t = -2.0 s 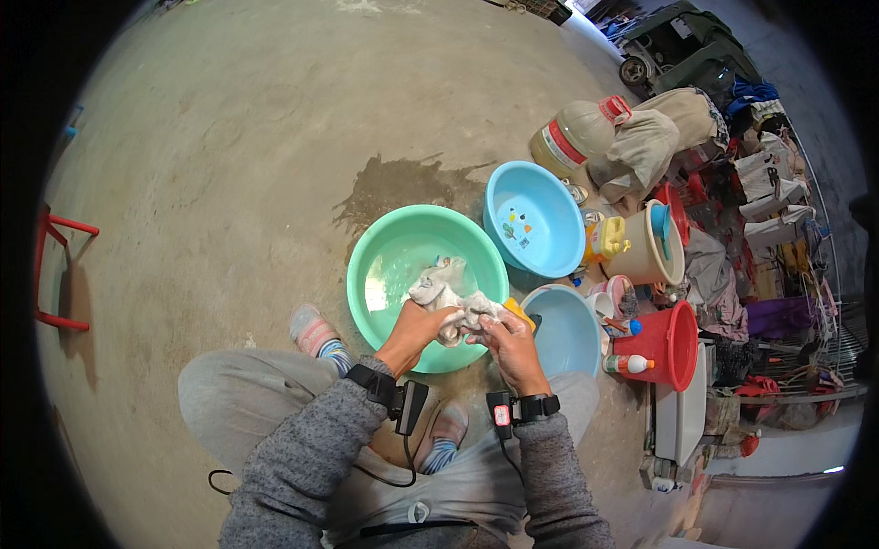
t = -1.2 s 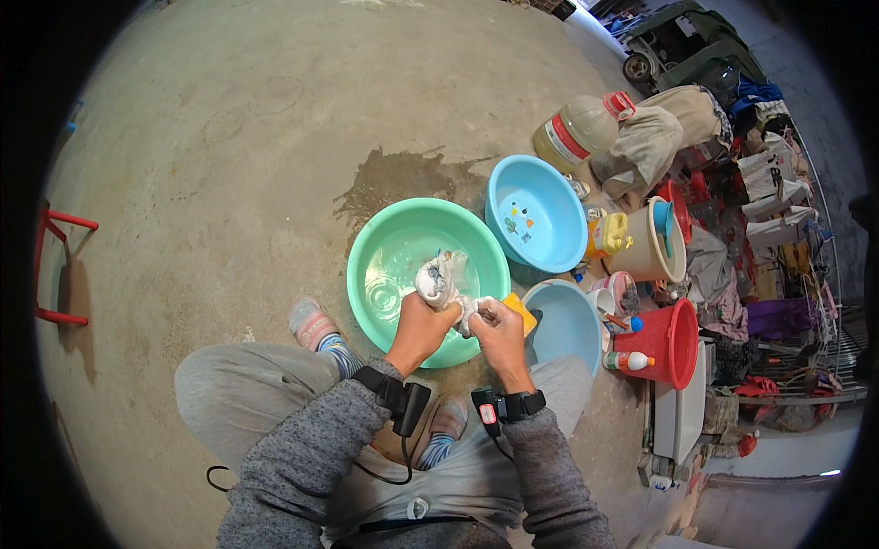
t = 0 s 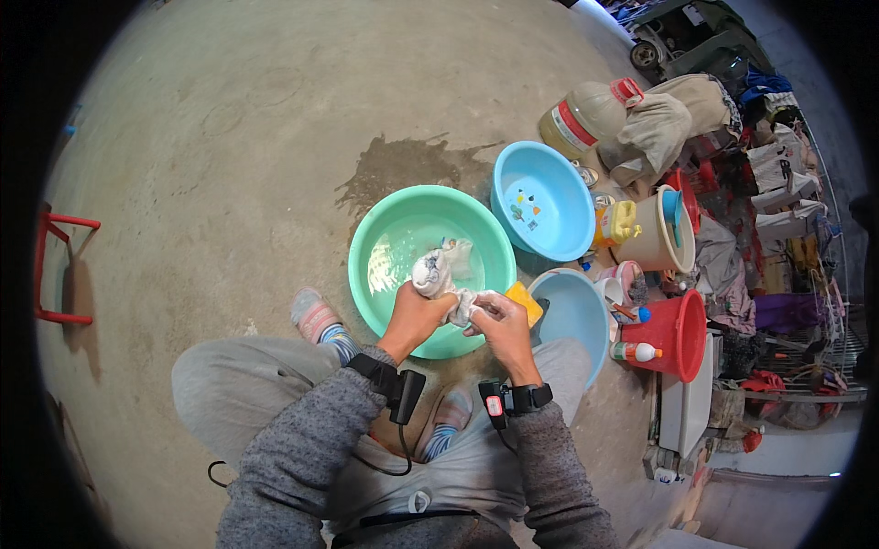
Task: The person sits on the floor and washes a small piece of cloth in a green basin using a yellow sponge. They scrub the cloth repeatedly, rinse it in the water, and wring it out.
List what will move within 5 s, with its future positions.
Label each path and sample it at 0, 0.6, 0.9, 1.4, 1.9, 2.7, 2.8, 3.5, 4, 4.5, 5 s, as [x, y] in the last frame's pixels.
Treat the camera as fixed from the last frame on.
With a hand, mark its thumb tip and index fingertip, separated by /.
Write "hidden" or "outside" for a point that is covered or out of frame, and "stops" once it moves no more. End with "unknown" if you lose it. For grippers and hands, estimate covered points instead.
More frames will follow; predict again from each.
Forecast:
small white cloth: [445, 288] [447, 289] [448, 289] [450, 294] [458, 301] [452, 300] [451, 298] [447, 298] [445, 296] [456, 297] [455, 296]
left hand: [452, 295]/[450, 287] [452, 296]/[450, 288] [438, 280]/[434, 270] [435, 285]/[440, 275] [444, 280]/[453, 279] [445, 282]/[450, 280] [442, 279]/[449, 280] [444, 277]/[452, 289] [442, 276]/[448, 284] [450, 283]/[458, 285] [438, 276]/[450, 282]
right hand: [471, 310]/[467, 303] [477, 305]/[473, 306] [497, 302]/[492, 299] [506, 295]/[502, 296] [508, 291]/[503, 287] [484, 295]/[488, 294] [479, 296]/[484, 293] [460, 310]/[458, 299] [453, 299]/[453, 288] [467, 291]/[468, 284] [465, 294]/[464, 283]

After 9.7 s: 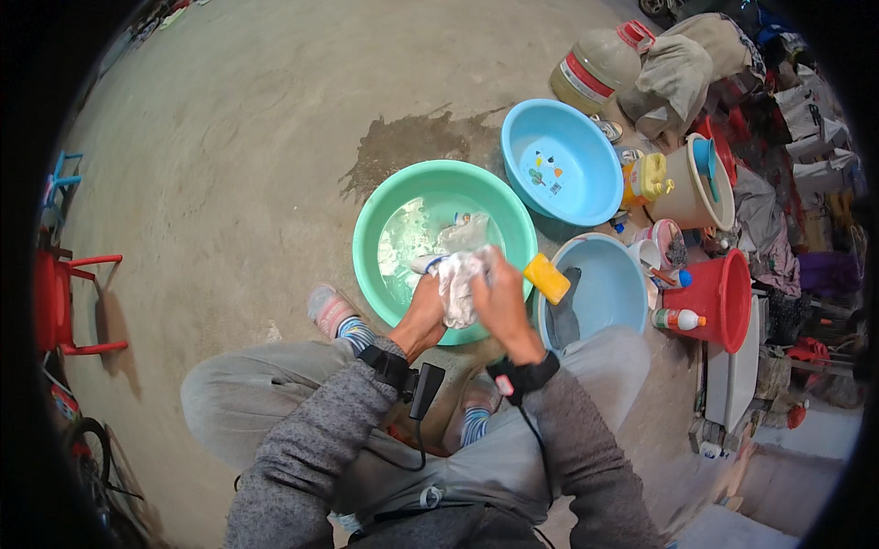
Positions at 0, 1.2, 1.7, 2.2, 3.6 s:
right hand: [474, 273]/[478, 261] [477, 273]/[478, 261] [468, 280]/[468, 268] [464, 288]/[461, 278] [460, 296]/[460, 287]

